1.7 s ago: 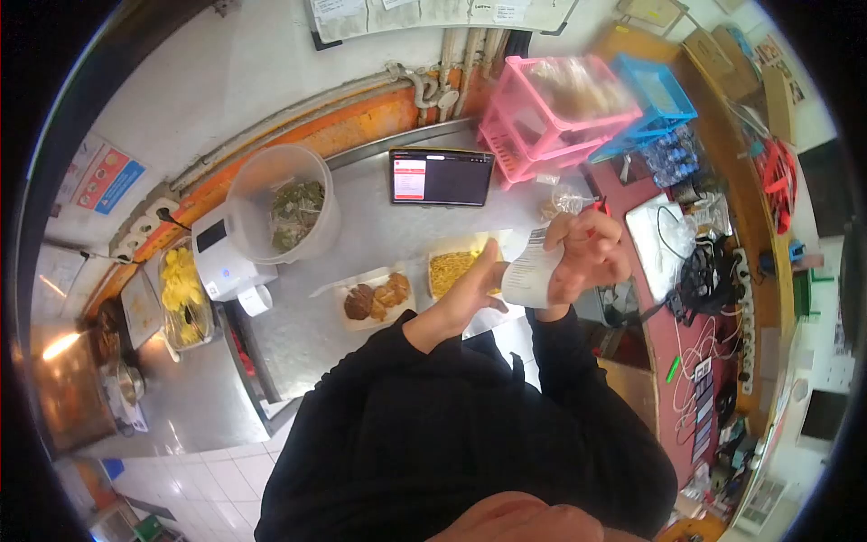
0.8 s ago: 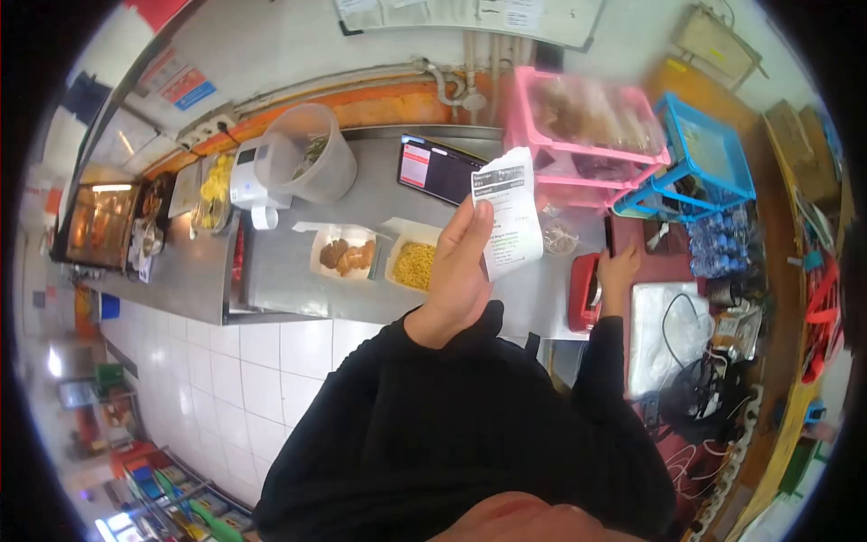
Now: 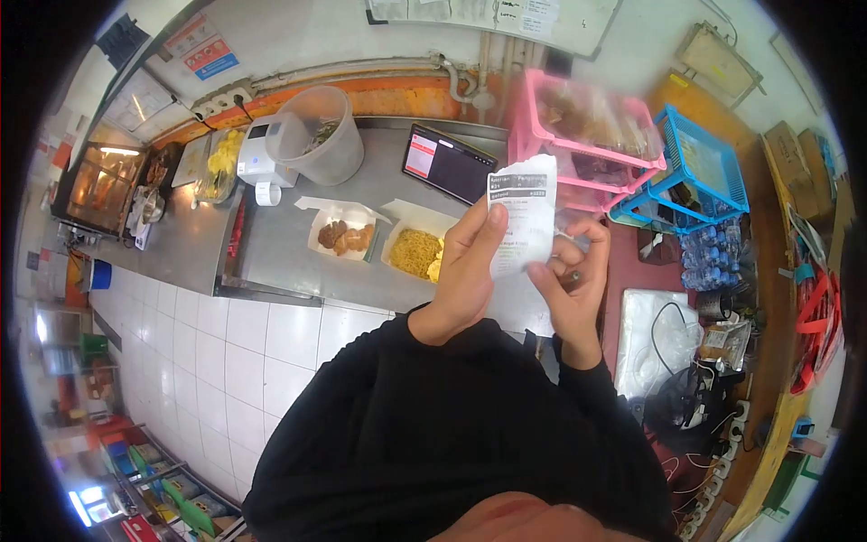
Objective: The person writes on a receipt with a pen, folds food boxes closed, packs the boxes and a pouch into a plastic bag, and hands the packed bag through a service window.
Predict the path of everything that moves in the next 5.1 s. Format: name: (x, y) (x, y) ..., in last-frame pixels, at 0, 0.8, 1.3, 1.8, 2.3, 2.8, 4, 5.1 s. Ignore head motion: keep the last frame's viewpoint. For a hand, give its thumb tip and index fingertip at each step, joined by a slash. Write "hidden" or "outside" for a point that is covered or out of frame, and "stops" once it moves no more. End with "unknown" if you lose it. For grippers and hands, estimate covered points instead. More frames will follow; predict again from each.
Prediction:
white printed paper receipt: (522, 214) (451, 240) (464, 245) (471, 238) (468, 240) (469, 236) (464, 201) (374, 206)
black pen: (574, 244) (515, 352) (536, 312) (549, 306) (546, 310) (551, 314) (588, 281) hidden
left hand: (490, 207)/(517, 184) (398, 219)/(457, 166) (414, 222)/(473, 176) (421, 213)/(472, 169) (421, 212)/(482, 173) (420, 210)/(468, 162) (421, 175)/(460, 132) (341, 195)/(354, 169)
right hand: (532, 263)/(565, 225) (632, 313)/(533, 280) (490, 288)/(487, 270) (496, 284)/(494, 266) (497, 280)/(495, 265) (499, 294)/(495, 281) (598, 262)/(600, 262) (550, 189)/(554, 188)

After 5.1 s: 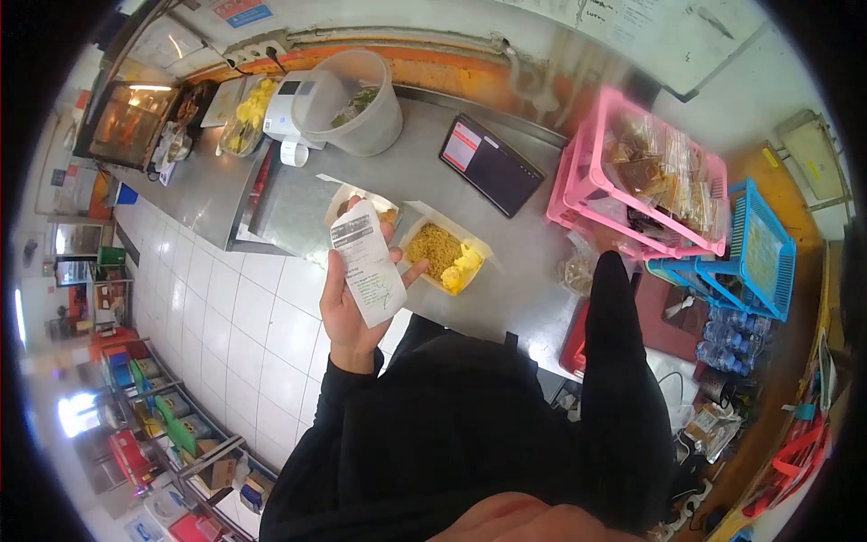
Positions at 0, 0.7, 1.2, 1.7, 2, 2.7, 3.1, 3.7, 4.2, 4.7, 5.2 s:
white printed paper receipt: (367, 262) (416, 261) (397, 255) (389, 258) (391, 261) (428, 294) (490, 319) (512, 325) (510, 317) (513, 231) (501, 221)
paper food box of noodles and egg: (443, 253) (443, 253) (443, 253) (443, 253) (443, 253) (443, 253) (433, 266) (432, 298) (438, 289) (405, 300) (440, 284)
small brown sauce pouch: hidden (601, 274) (557, 280) (534, 286) stops
left hand: (328, 249)/(353, 205) (383, 257)/(421, 220) (316, 253)/(370, 221) (261, 250)/(324, 218) (258, 251)/(318, 240) (400, 262)/(398, 249) (420, 230)/(423, 222) (404, 270)/(408, 258) (410, 252)/(415, 248) (365, 248)/(368, 236) (420, 277)/(420, 266)
right hand: (594, 217)/(599, 216) (598, 298)/(605, 276) (534, 299)/(540, 286) (446, 355)/(459, 361) (371, 328)/(384, 318) (347, 371)/(351, 329) (422, 410)/(442, 374) (460, 409)/(490, 374) (452, 402)/(484, 366) (489, 284)/(498, 247) (461, 292)/(479, 276)

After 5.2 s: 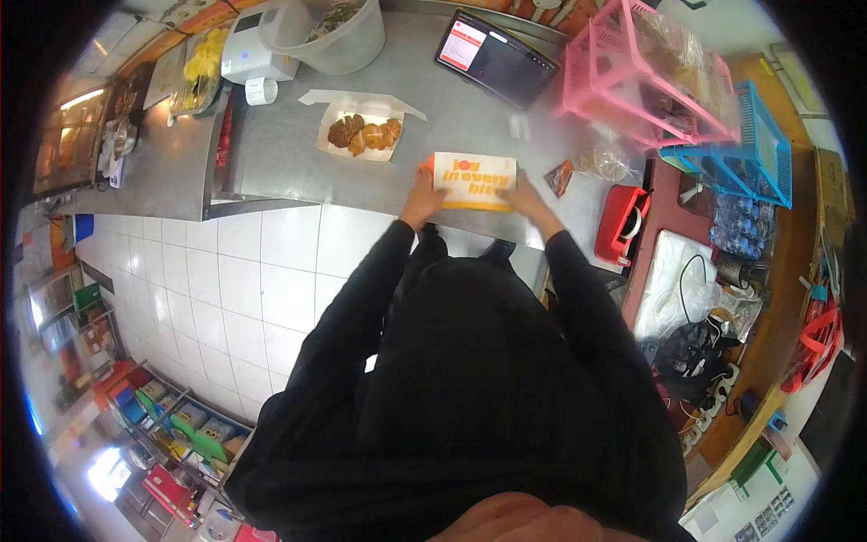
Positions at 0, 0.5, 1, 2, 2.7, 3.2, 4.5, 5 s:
white printed paper receipt: (527, 109) (505, 109) stops
paper food box of noodles and egg: (474, 183) (477, 186) (475, 183) (479, 191) (498, 190) (523, 187) (469, 183) (469, 183)
left hand: (450, 180)/(444, 169) (437, 157)/(441, 170) (450, 163)/(441, 133) (465, 219)/(487, 187) (477, 214)/(501, 159) (513, 217)/(517, 151) (429, 129)/(408, 99) (329, 125)/(326, 124)
right hand: (492, 190)/(505, 173) (517, 169)/(513, 176) (502, 176)/(529, 155) (493, 221)/(488, 184) (635, 244)/(630, 241) (599, 278)/(602, 280) (449, 148)/(459, 149) (381, 142)/(397, 125)

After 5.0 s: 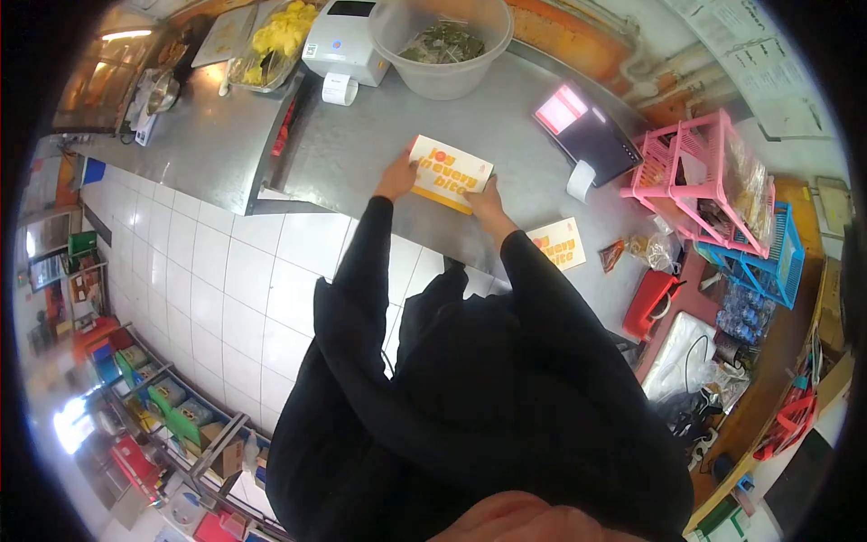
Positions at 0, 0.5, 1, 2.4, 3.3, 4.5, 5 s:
white printed paper receipt: (580, 180) (580, 180) (580, 180) (580, 180) (580, 180) (578, 181) (553, 223)
paper food box of fried meat: (448, 173) (474, 193) (474, 195) (492, 191) (647, 297) (575, 253) (582, 253)
left hand: (418, 155)/(411, 150) (438, 169)/(438, 177) (456, 192)/(453, 159) (486, 225)/(480, 170) (634, 329)/(649, 280) (566, 282)/(565, 225) (567, 262)/(567, 241)
right hand: (468, 188)/(486, 174) (517, 181)/(513, 183) (497, 190)/(519, 168) (610, 260)/(611, 252) (630, 351)/(626, 356) (590, 223)/(589, 213) (618, 285)/(589, 258)

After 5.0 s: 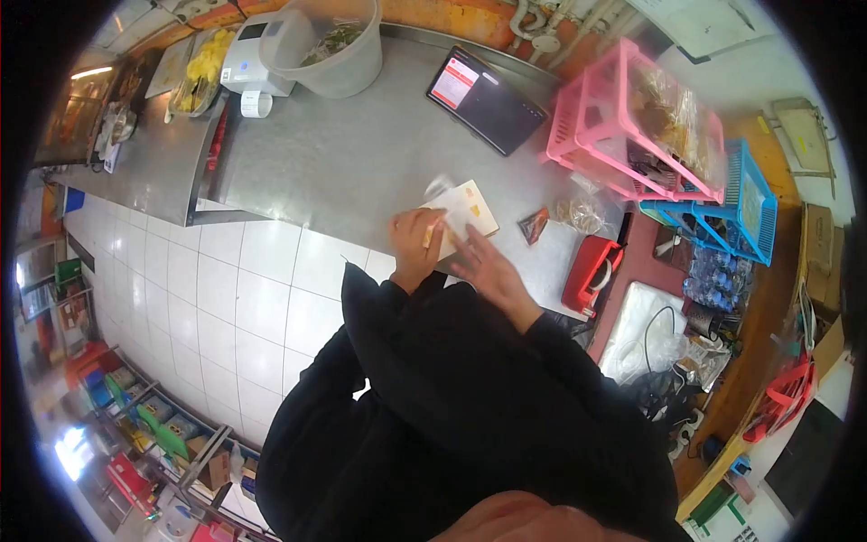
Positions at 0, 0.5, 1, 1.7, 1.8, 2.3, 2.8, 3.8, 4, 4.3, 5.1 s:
white printed paper receipt: (439, 194) (446, 221) (450, 221) (443, 215) (440, 213) (471, 205) stops
clear plastic bag: hidden hidden hidden hidden hidden (664, 335) (669, 351) (753, 377) (708, 377) (609, 321) (604, 263)
left hand: (442, 228)/(436, 206) (462, 246)/(454, 212) (461, 250)/(448, 208) (461, 250)/(430, 192) (460, 251)/(427, 190) (439, 237)/(400, 214) (439, 190)/(411, 172) (672, 292)/(707, 274) (634, 284)/(659, 265) (507, 228)/(523, 228) (541, 235)/(551, 222)
right hand: (500, 244)/(472, 222) (611, 288)/(612, 287) (595, 316)/(591, 323) (448, 240)/(455, 230) (439, 234)/(451, 219) (562, 235)/(568, 235) (684, 363)/(688, 363) (718, 345)/(728, 345) (690, 319)/(703, 315) (661, 275)/(662, 240) (637, 323)/(664, 288)

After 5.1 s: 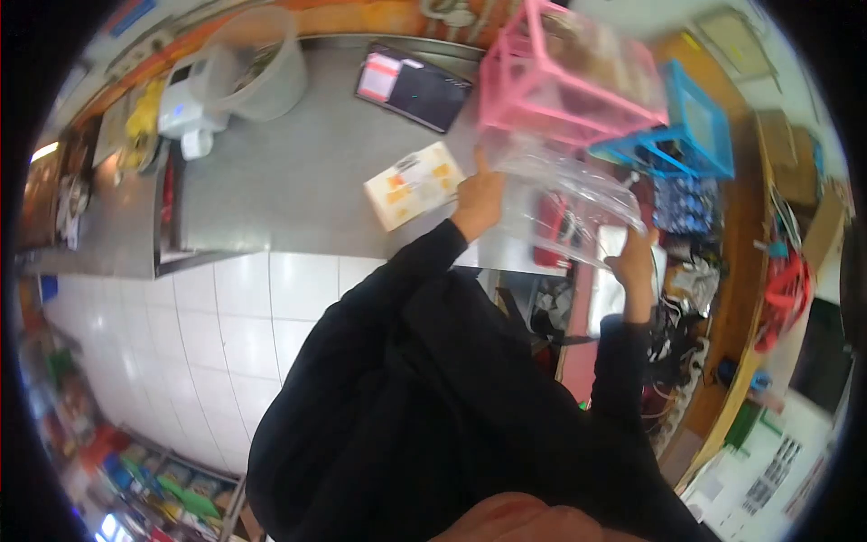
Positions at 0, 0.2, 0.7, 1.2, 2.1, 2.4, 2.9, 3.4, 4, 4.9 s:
white printed paper receipt: (416, 184) (416, 184) (416, 184) (416, 184) (416, 184) (416, 184) (319, 162) (369, 186) (458, 206) (427, 198)
paper food box of noodles and egg: (407, 208) (407, 208) (407, 208) (407, 208) (421, 174) (428, 232) (407, 221) hidden hidden hidden
paper food box of fried meat: (415, 186) (415, 186) (415, 186) (332, 177) (325, 169) (325, 169) (318, 169) (329, 196) (475, 203) (477, 194)
clear plastic bag: (558, 201) (595, 212) (522, 263) (455, 264) (424, 245) (409, 232) (388, 233) (394, 243) (504, 204) (487, 192)
left hand: (492, 195)/(499, 181) (511, 208)/(531, 189) (461, 274)/(474, 253) (435, 262)/(439, 248) (403, 273)/(398, 219) (388, 278)/(369, 211) (392, 287)/(371, 217) (389, 283)/(371, 211) (375, 217)/(388, 194) (359, 187)/(345, 158)
right hand: (613, 259)/(630, 217) (631, 263)/(646, 234) (458, 204)/(424, 162) (350, 189)/(296, 170) (408, 219)/(425, 127) (427, 250)/(397, 208) (346, 195)/(314, 182) (363, 225)/(325, 153) (517, 236)/(517, 208) (501, 201)/(497, 191)

